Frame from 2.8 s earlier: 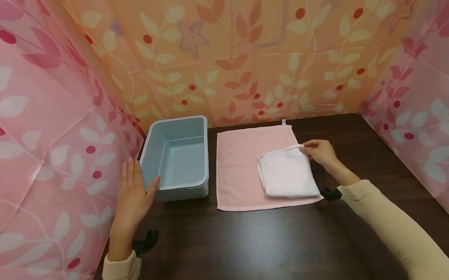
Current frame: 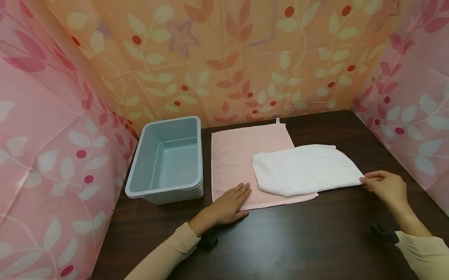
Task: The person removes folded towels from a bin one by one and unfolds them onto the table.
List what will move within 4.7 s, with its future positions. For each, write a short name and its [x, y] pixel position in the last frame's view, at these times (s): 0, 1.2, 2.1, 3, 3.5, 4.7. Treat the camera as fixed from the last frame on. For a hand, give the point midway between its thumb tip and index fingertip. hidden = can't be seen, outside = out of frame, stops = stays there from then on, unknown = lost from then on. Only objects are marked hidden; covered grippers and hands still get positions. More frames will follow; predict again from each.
white towel: [306, 170] [307, 168] [308, 167] [309, 167] [314, 164] [306, 171]
right hand: [364, 178] [270, 190] [276, 171] [278, 185] [283, 172] [270, 192]

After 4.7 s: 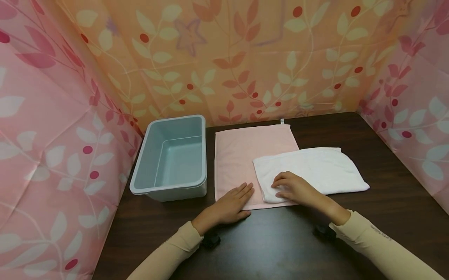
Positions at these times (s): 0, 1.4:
right hand: [274, 192] [273, 173]

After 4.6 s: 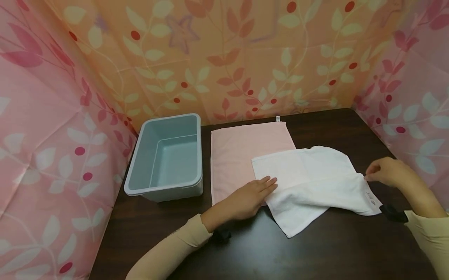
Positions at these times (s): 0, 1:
left hand: [272, 195] [285, 243]

